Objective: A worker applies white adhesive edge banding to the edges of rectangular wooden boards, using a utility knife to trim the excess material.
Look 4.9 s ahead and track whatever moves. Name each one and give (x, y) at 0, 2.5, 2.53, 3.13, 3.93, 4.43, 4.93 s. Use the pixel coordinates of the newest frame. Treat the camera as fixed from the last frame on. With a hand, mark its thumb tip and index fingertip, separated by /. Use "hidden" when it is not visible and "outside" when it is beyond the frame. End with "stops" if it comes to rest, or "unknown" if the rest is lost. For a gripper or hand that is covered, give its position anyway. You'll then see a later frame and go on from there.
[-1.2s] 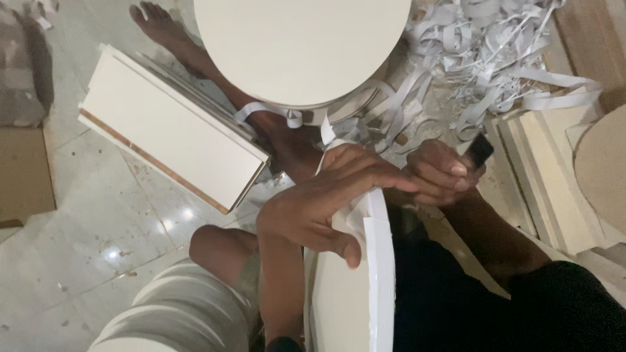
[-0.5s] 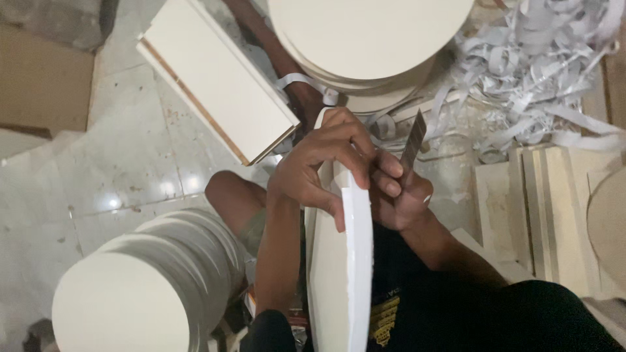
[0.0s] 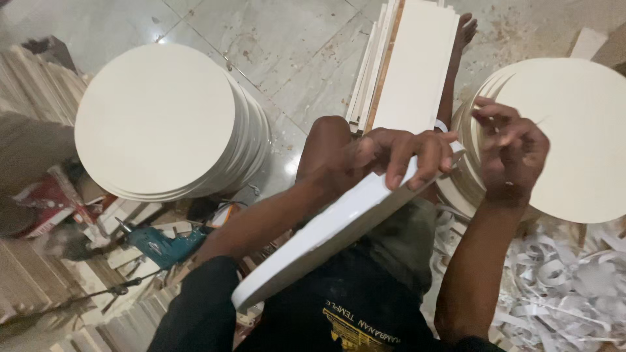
round white board with edge banding: (347, 230) (353, 213) (359, 206) (362, 176) (366, 189) (363, 186) (375, 174)
metal utility knife blade: hidden hidden hidden (466, 171) (481, 192) (487, 204) (484, 199)
left hand: (369, 142)/(396, 189) (296, 158)/(296, 133) (297, 147)/(296, 125) (347, 95)/(324, 84) (282, 182)/(265, 202) (295, 186)/(271, 188) (305, 145)/(290, 141)

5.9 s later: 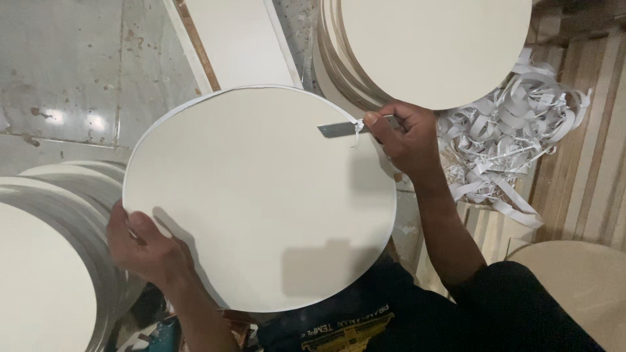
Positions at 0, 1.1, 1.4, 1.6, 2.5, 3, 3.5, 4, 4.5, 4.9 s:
round white board with edge banding: (259, 198) (262, 218) (256, 216) (255, 219) (263, 219) (263, 218) (263, 217) (259, 226) (248, 238) (248, 240)
metal utility knife blade: (350, 128) (350, 136) (370, 146) (385, 147) (384, 150) (382, 146) (359, 127) (335, 107) (247, 100) (204, 107)
thin white edge banding offcut: (358, 130) (366, 134) (367, 142) (372, 140) (374, 159) (378, 150) (391, 134) (383, 151) (335, 178) (307, 194)
left hand: (131, 215)/(128, 199) (256, 112)/(245, 79) (349, 164)/(342, 133) (360, 163)/(363, 147) (368, 172)/(367, 146) (375, 160)/(369, 149) (389, 142)/(388, 138) (397, 167)/(397, 167) (381, 217)/(384, 216) (362, 241)/(363, 250)
right hand: (369, 115)/(373, 127) (369, 124)/(370, 132) (375, 141)/(377, 145) (370, 144)/(375, 148) (377, 146)/(373, 145) (379, 142)/(375, 157) (388, 135)/(385, 154) (336, 96)/(351, 114) (241, 89)/(270, 100) (194, 99)/(224, 104)

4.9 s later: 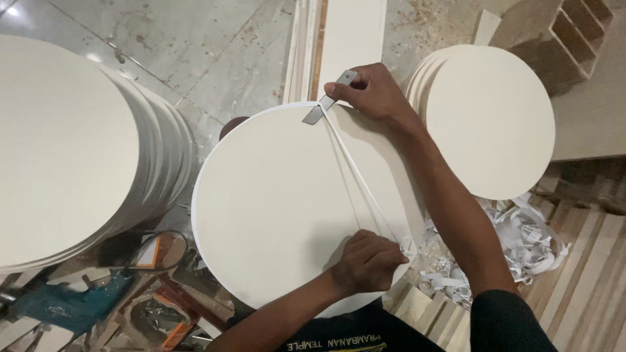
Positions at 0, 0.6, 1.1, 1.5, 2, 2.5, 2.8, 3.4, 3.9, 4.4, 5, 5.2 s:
round white board with edge banding: (305, 210) (314, 208) (308, 181) (323, 183) (321, 180) (311, 183) (313, 187) (312, 190) (313, 190) (314, 195) (311, 199) (314, 202)
metal utility knife blade: (330, 97) (369, 113) (401, 186) (406, 233) (432, 210) (422, 179) (424, 187) (423, 188) (415, 147) (373, 98) (309, 79) (314, 86)
thin white edge banding offcut: (372, 196) (285, 193) (319, 125) (420, 202) (436, 216) (432, 225) (383, 211) (415, 195) (429, 204) (408, 182) (387, 175) (391, 182)
left hand: (401, 252)/(401, 259) (274, 257)/(213, 228) (283, 131)/(222, 71) (405, 182)/(414, 183) (432, 230)/(420, 214) (420, 241)/(399, 245) (369, 203)/(350, 215) (411, 208)/(399, 209) (449, 221)/(434, 227) (449, 245)/(435, 243) (442, 248)/(429, 249) (425, 245)/(406, 248)
right hand: (328, 88)/(345, 102) (366, 102)/(362, 101) (421, 187)/(414, 181) (424, 229)/(417, 235) (441, 205)/(431, 206) (434, 179)/(427, 187) (436, 181)/(429, 193) (433, 186)/(427, 199) (426, 140)/(423, 156) (379, 89)/(391, 109) (307, 70)/(334, 82) (311, 73)/(329, 83)

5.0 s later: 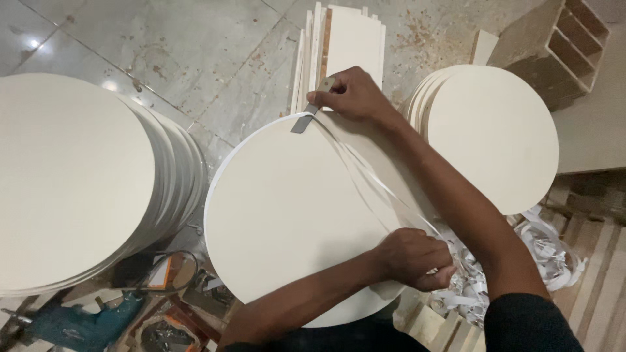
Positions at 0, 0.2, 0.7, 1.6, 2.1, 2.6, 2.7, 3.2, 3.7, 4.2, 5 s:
round white board with edge banding: (318, 219) (321, 222) (328, 224) (343, 194) (346, 191) (347, 192) (344, 192) (352, 195) (339, 206) (321, 220) (336, 213)
metal utility knife blade: (313, 106) (318, 112) (356, 154) (441, 254) (459, 257) (444, 225) (447, 220) (452, 164) (406, 111) (403, 115) (414, 127)
thin white edge banding offcut: (391, 194) (395, 201) (305, 194) (442, 221) (445, 221) (489, 235) (493, 239) (503, 229) (480, 223) (438, 215) (379, 89)
left hand: (450, 265)/(436, 267) (432, 262)/(413, 266) (266, 233)/(258, 253) (478, 266)/(446, 224) (454, 226)/(433, 221) (506, 275)/(482, 276) (523, 289)/(495, 286) (556, 322)/(522, 304) outside (446, 250)/(438, 256) (377, 111)/(378, 104)
right hand: (311, 97)/(337, 107) (315, 101)/(332, 108) (360, 146)/(365, 150) (445, 252)/(454, 236) (457, 256)/(448, 259) (457, 228)/(448, 235) (457, 219)/(450, 233) (460, 157)/(458, 181) (409, 102)/(439, 128) (409, 104)/(423, 122) (421, 117)/(422, 130)

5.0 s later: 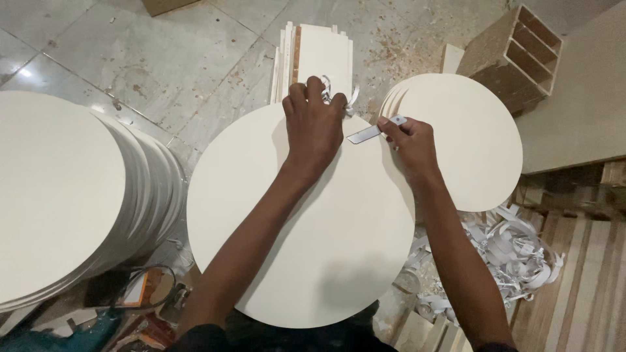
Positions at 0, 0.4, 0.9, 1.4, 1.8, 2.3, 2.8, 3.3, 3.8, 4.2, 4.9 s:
round white board with edge banding: (301, 214) (302, 215) (305, 218) (302, 216) (314, 197) (314, 197) (314, 197) (314, 197) (314, 197) (314, 197) (310, 213)
metal utility knife blade: (376, 130) (371, 100) (314, 100) (299, 102) (428, 135) (428, 144) stops
thin white edge banding offcut: (338, 95) (331, 78) (318, 50) (276, 123) (244, 178) (357, 179) (362, 180) (335, 177) (341, 185) (347, 194) hidden
left hand: (339, 115)/(339, 109) (345, 93)/(351, 102) (321, 74)/(302, 62) (264, 44)/(264, 37) (243, 184)/(226, 189) (351, 188)/(345, 184) (321, 164)/(352, 184) (318, 157)/(332, 127) (341, 195)/(336, 139) (310, 193)/(305, 123) (225, 185)/(198, 166)
right hand: (381, 120)/(385, 133) (362, 112)/(388, 115) (314, 96)/(343, 99) (301, 91)/(320, 94) (427, 123)/(433, 133) (394, 162)/(376, 128) (366, 160)/(374, 170) (346, 187)/(337, 141) (418, 225)/(398, 132) (406, 249)/(387, 159) (482, 259)/(504, 251)

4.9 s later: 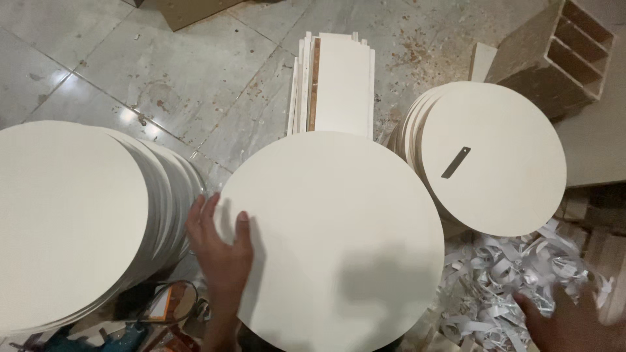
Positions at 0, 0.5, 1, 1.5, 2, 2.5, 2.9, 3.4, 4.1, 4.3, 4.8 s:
round white board with edge banding: (329, 242) (328, 236) (311, 233) (322, 231) (303, 222) (296, 214) (298, 216) (293, 217) (297, 216) stops
metal utility knife blade: (456, 162) (456, 162) (456, 162) (456, 162) (455, 162) (448, 150) (444, 151) (416, 217) (436, 229) (455, 223) (430, 228)
left hand: (242, 216)/(216, 197) (191, 213)/(209, 214) (30, 137)/(100, 63) (173, 193)/(199, 156) (210, 221)/(193, 220) (201, 242)/(197, 260) (201, 246)/(195, 267) (198, 248)/(191, 273) (202, 248)/(193, 259) stops
right hand: (516, 289)/(542, 280) (471, 234)/(453, 219) (608, 177)/(552, 95) (509, 207)/(479, 152) (454, 160)/(473, 161) (445, 158)/(452, 153) (446, 158)/(451, 151) (418, 216)/(417, 213) (443, 238)/(445, 219) (452, 229)/(472, 229) (430, 236)/(427, 228)

